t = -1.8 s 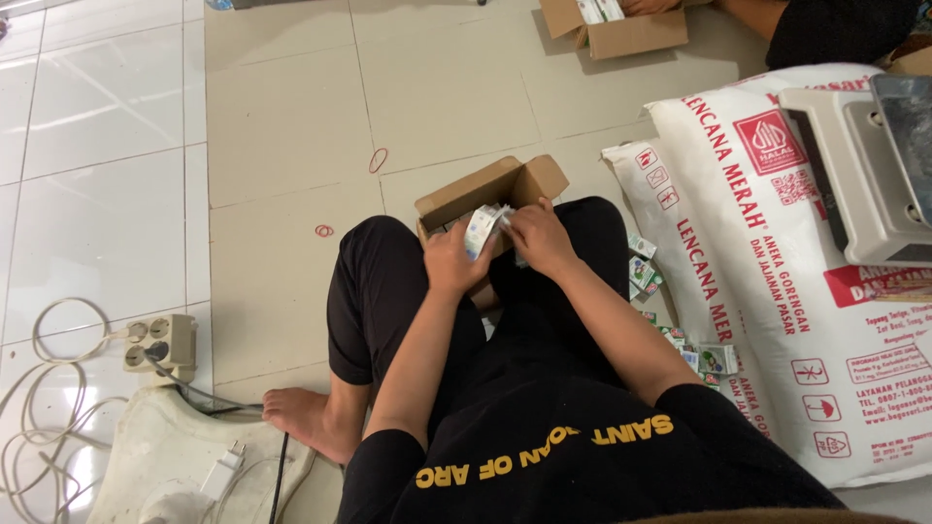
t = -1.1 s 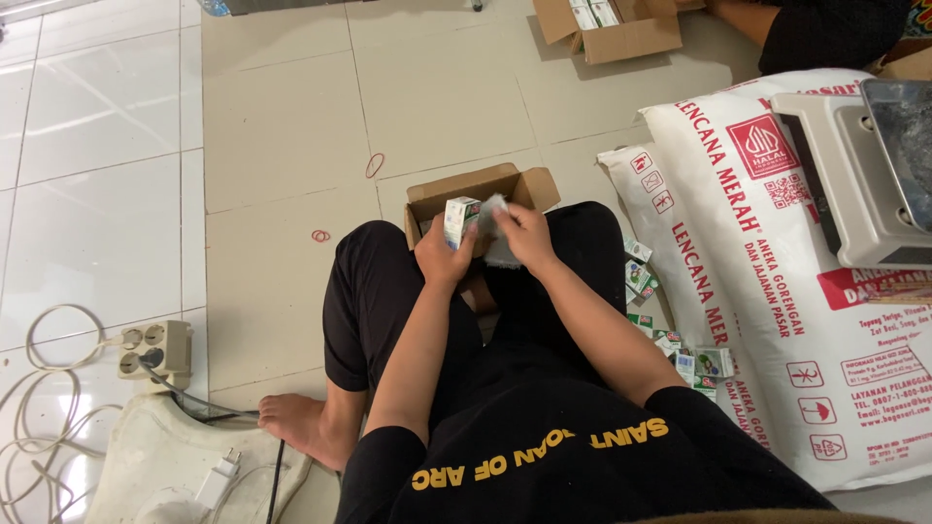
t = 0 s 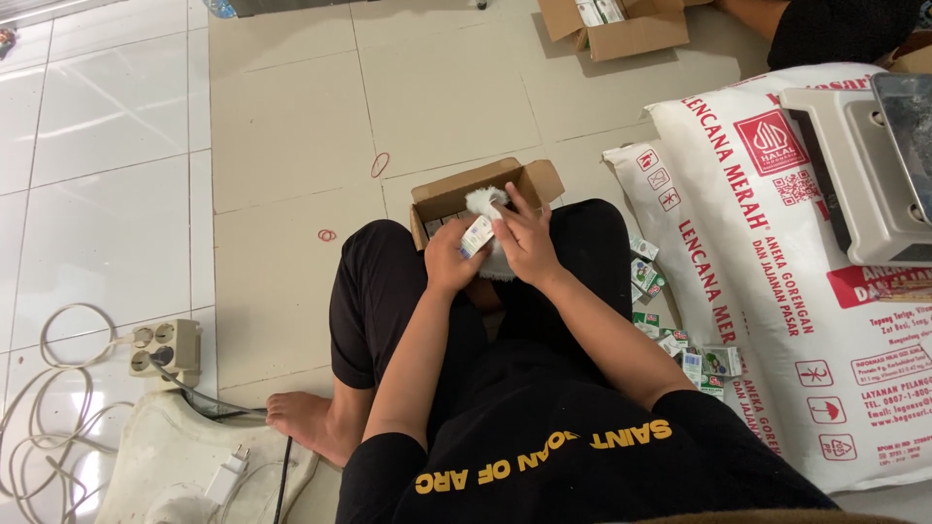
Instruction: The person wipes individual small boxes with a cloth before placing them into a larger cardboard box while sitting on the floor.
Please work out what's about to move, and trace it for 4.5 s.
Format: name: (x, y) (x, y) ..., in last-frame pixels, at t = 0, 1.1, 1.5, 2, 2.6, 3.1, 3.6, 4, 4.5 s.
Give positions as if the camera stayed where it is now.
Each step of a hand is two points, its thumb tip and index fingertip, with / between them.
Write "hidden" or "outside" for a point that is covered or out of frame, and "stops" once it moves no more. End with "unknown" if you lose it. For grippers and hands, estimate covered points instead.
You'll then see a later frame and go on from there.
right hand: (495, 221)/(484, 210) (498, 223)/(489, 229) (495, 225)/(485, 214) (490, 226)/(477, 220) (497, 227)/(486, 221) (502, 227)/(487, 224) (502, 225)/(496, 240) (500, 228)/(489, 233) (488, 232)/(480, 233)

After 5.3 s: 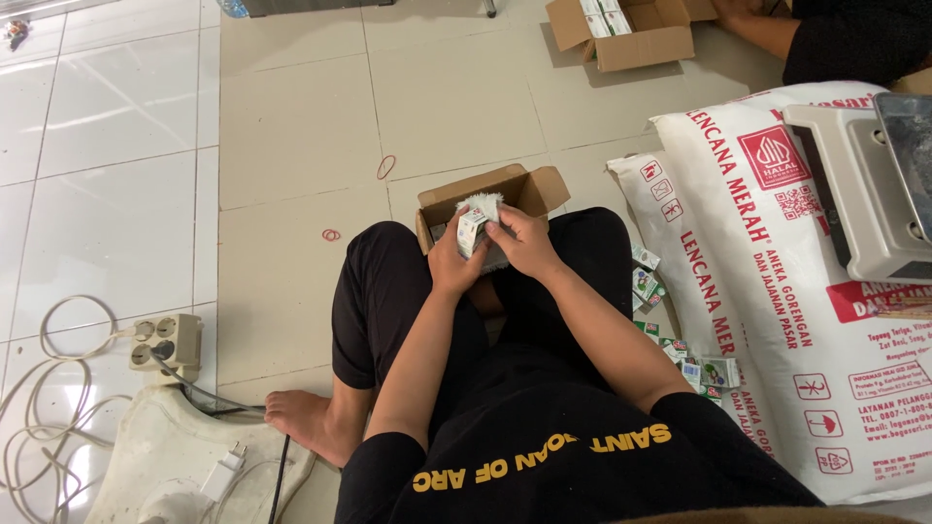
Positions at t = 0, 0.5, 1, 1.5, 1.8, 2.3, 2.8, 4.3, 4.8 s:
left hand: (490, 239)/(465, 206) (494, 236)/(455, 200) (490, 238)/(467, 217) (482, 244)/(467, 221) (486, 246)/(472, 225) (490, 253)/(477, 223) (488, 250)/(476, 223) (491, 256)/(476, 227) (492, 254)/(471, 238)
right hand: (488, 223)/(484, 206) (497, 213)/(492, 226) (496, 219)/(496, 233) (495, 220)/(499, 229) (497, 228)/(495, 233) (508, 221)/(504, 231) (507, 222)/(502, 231) (516, 218)/(512, 222) (496, 242)/(488, 245)

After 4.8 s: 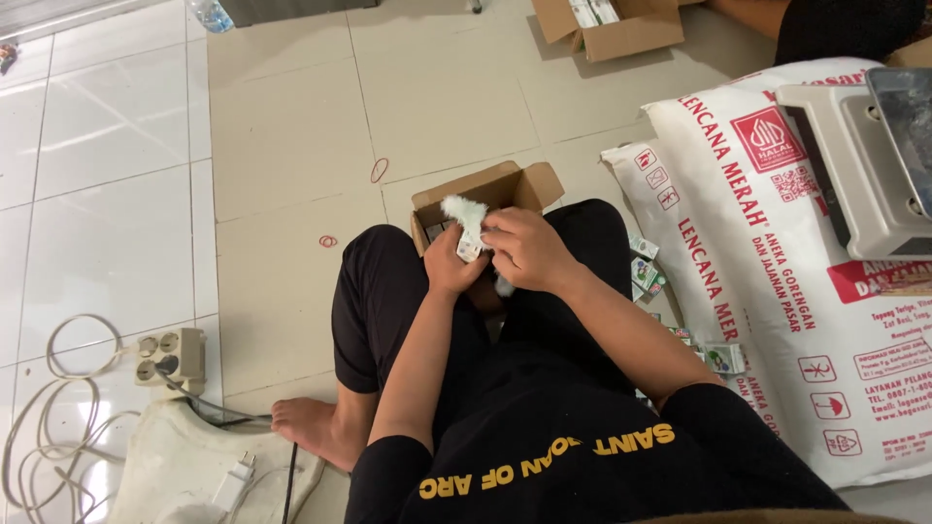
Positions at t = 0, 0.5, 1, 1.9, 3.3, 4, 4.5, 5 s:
fluffy white cloth: (472, 220) (486, 241) (486, 245) (487, 249) (477, 243) (470, 245) (479, 241) (478, 265)
left hand: (490, 256)/(468, 240) (489, 259)/(467, 248) (488, 260)/(472, 244) (489, 264)/(475, 253) (488, 251)/(474, 253) (489, 256)/(476, 249) (485, 247)/(464, 233) (475, 237)/(457, 218)
right hand: (493, 244)/(485, 247) (493, 222)/(494, 235) (487, 231)/(482, 228) (489, 239)/(481, 234) (483, 250)/(470, 232) (478, 255)/(466, 239) (489, 240)/(485, 212) (482, 269)/(485, 235)

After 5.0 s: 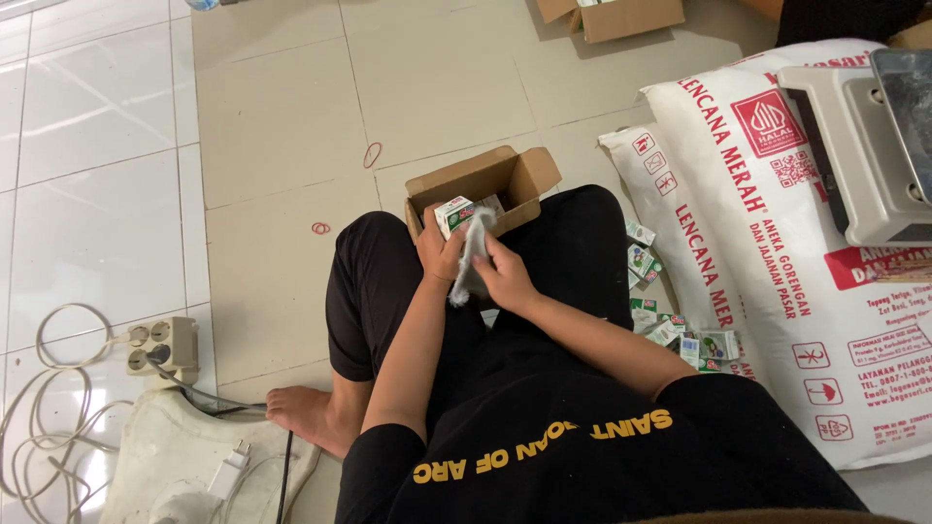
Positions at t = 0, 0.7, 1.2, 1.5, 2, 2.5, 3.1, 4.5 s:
small white and green carton: (454, 217) (462, 222) (454, 219) (451, 212) (468, 221) (466, 223) (470, 224) (479, 190)
fluffy white cloth: (470, 253) (478, 232) (470, 239) (460, 236) (474, 265) (472, 281) (502, 265) (511, 237)
left hand: (467, 225)/(448, 206) (446, 214)/(459, 195) (441, 213)/(455, 193) (434, 215)/(452, 190) (450, 219)/(462, 194) (443, 218)/(456, 190) (451, 219)/(468, 198) (501, 273)/(486, 264)
right hand: (474, 258)/(477, 223) (451, 284)/(467, 218) (451, 283)/(465, 221) (447, 281)/(449, 230) (462, 265)/(464, 230) (484, 261)/(477, 255) (464, 256)/(479, 206) (479, 209)/(501, 193)

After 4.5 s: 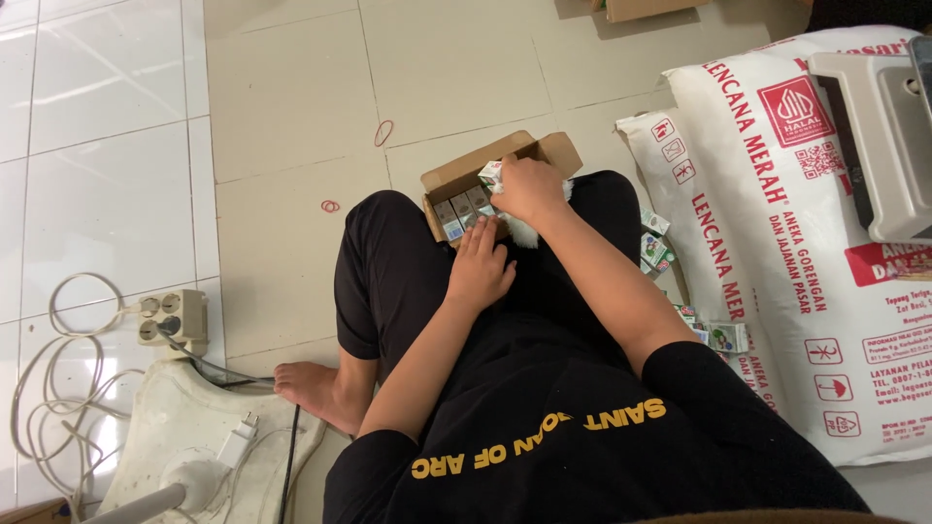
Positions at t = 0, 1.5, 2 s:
small white and green carton: (494, 176) (496, 184) (513, 192)
fluffy white cloth: (524, 226) (507, 207) (672, 248)
left hand: (513, 262)/(499, 252) (474, 235)/(485, 223) (481, 242)/(489, 231)
right hand: (492, 196)/(516, 179) (494, 187)/(506, 184) (663, 249)/(677, 236)

